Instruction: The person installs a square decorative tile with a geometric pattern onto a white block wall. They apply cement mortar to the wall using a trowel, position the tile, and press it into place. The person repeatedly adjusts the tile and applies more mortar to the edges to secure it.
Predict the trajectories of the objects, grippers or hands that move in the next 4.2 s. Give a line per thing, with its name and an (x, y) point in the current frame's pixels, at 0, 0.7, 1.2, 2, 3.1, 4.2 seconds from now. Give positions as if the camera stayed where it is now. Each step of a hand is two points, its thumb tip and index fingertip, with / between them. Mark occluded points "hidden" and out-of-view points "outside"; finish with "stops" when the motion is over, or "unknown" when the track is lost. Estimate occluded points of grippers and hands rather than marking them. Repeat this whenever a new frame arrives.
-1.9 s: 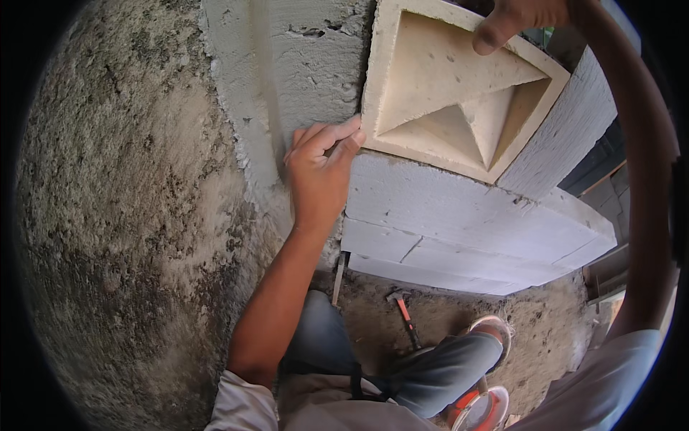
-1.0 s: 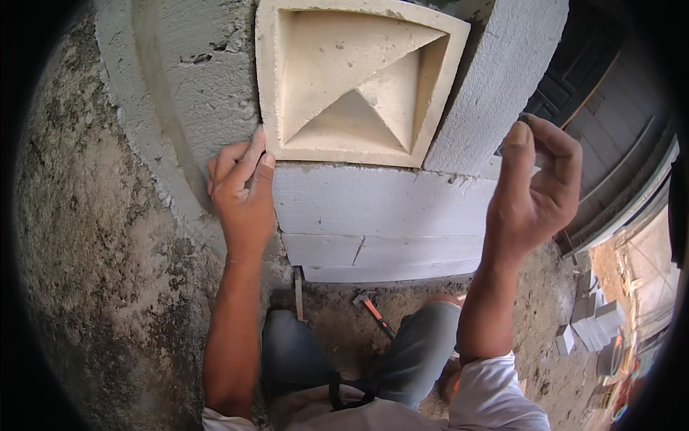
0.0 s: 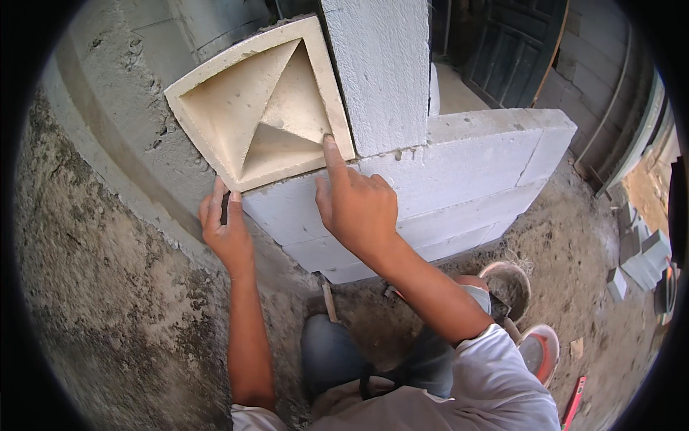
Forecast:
cream square geometric tile: (265, 110) (269, 109) (275, 121) (271, 116) (258, 134) (261, 146)
left hand: (234, 195)/(222, 180) (225, 77)/(224, 46) (229, 71)/(220, 49) (211, 74)/(191, 57) (192, 103)/(175, 83) (179, 104)/(161, 81)
right hand: (326, 183)/(333, 141) (343, 180)/(334, 158) (345, 175)/(338, 159) (330, 185)/(319, 166) (331, 194)/(318, 173) (339, 204)/(322, 170)

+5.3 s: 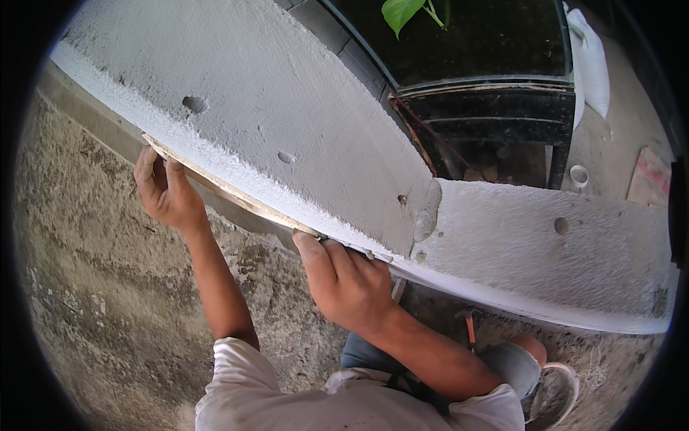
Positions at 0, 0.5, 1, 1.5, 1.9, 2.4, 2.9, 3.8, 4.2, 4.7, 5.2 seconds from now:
left hand: (172, 158)/(153, 151) (179, 165)/(159, 157) (184, 159)/(161, 153) (182, 162)/(159, 156) (186, 161)/(162, 155) (191, 157)/(165, 151) (212, 236)/(194, 229) (369, 322)/(370, 310) stops
right hand: (314, 249)/(306, 230) (316, 253)/(305, 238) (326, 252)/(312, 240) (323, 250)/(310, 236) (328, 254)/(314, 240) (312, 271)/(319, 255) (325, 258)/(323, 251) (352, 236)/(372, 219) (317, 239)/(332, 213) (288, 231)/(290, 207) (326, 285)/(325, 249)

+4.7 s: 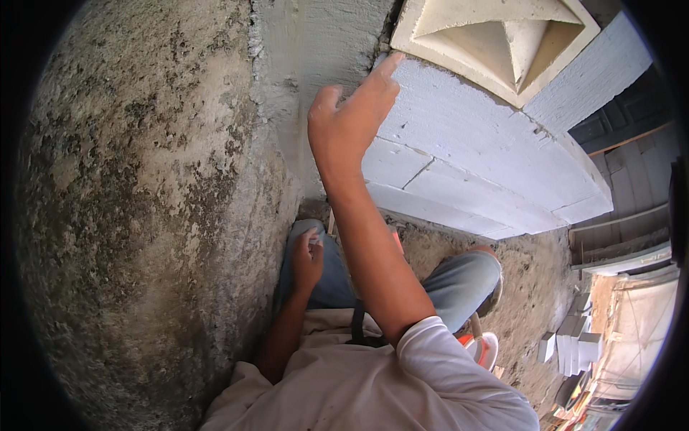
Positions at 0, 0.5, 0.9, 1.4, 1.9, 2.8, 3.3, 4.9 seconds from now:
right hand: (338, 90)/(406, 61) (413, 164)/(457, 119) (465, 133)/(514, 108) (483, 143)/(505, 115) (501, 148)/(511, 111) (486, 145)/(519, 98) (488, 160)/(511, 114) (557, 152)/(550, 87)

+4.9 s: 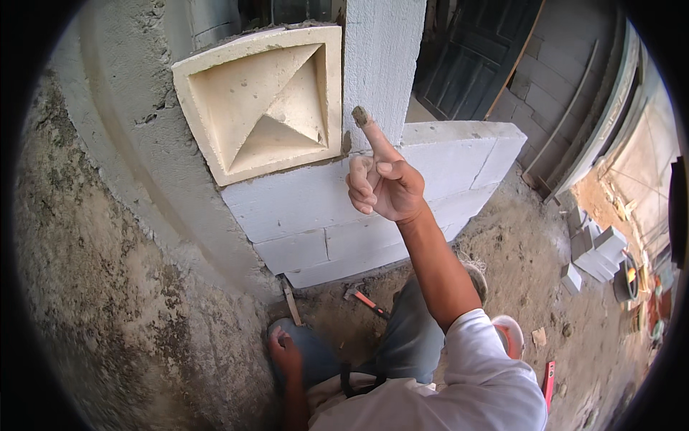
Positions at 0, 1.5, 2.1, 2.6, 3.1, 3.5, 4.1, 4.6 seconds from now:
left hand: (285, 337)/(279, 329) (289, 335)/(283, 327) (287, 330)/(282, 323) (215, 166)/(200, 157) (230, 194)/(220, 187) (223, 190)/(217, 186) (206, 134)/(170, 119) (202, 108)/(174, 107)
right hand: (385, 169)/(357, 113) (390, 82)/(356, 41) (398, 69)/(375, 20) (291, 49)/outside (240, 70)/(224, 26) (252, 76)/(223, 37) (264, 73)/(217, 39) (295, 67)/(225, 35)

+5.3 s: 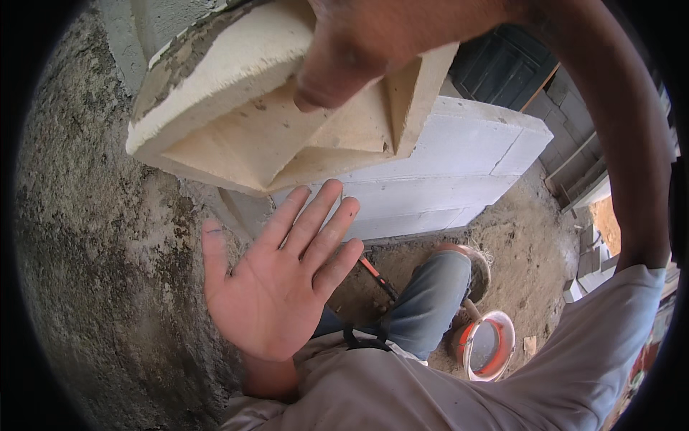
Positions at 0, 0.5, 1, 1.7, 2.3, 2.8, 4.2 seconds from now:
cream square geometric tile: (291, 108) (348, 258) (337, 274) (334, 294) (343, 288) (365, 281) (359, 274)
wooden-handled trowel: (468, 304) (468, 304) (468, 304) (471, 272) (458, 284) (473, 184) (306, 146)
left hand: (216, 220)/(310, 187) (321, 269)/(361, 260) (334, 277)/(336, 280) (325, 285)/(328, 286) (333, 279)/(335, 282) (353, 277)/(350, 277) (352, 273)/(351, 271)
right hand: (367, 119)/outside (376, 292)/(360, 232) (368, 298)/(383, 250) (475, 291)/(478, 288) (459, 296)/(454, 301) (471, 262)/(471, 249) (337, 220)/(351, 203)

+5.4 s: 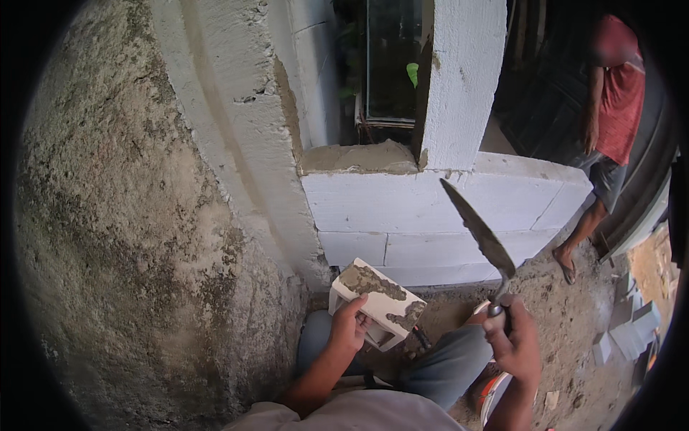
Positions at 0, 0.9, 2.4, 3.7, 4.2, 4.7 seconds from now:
cream square geometric tile: (377, 302) (387, 306) (381, 327) (388, 309) stops
wooden-handled trowel: (490, 248) (377, 158) (296, 178) (525, 301) (296, 224) (278, 190)
left hand: (363, 297)/(362, 294) (377, 299)/(377, 297) (367, 299)/(367, 295) (375, 302)/(373, 302) (380, 296)/(379, 297) (374, 298)/(373, 299)
right hand: (488, 325)/(498, 308) (367, 243)/(382, 228) (329, 184)/(304, 226) (529, 344)/(519, 341) (267, 240)/(293, 236) (228, 235)/(254, 237)

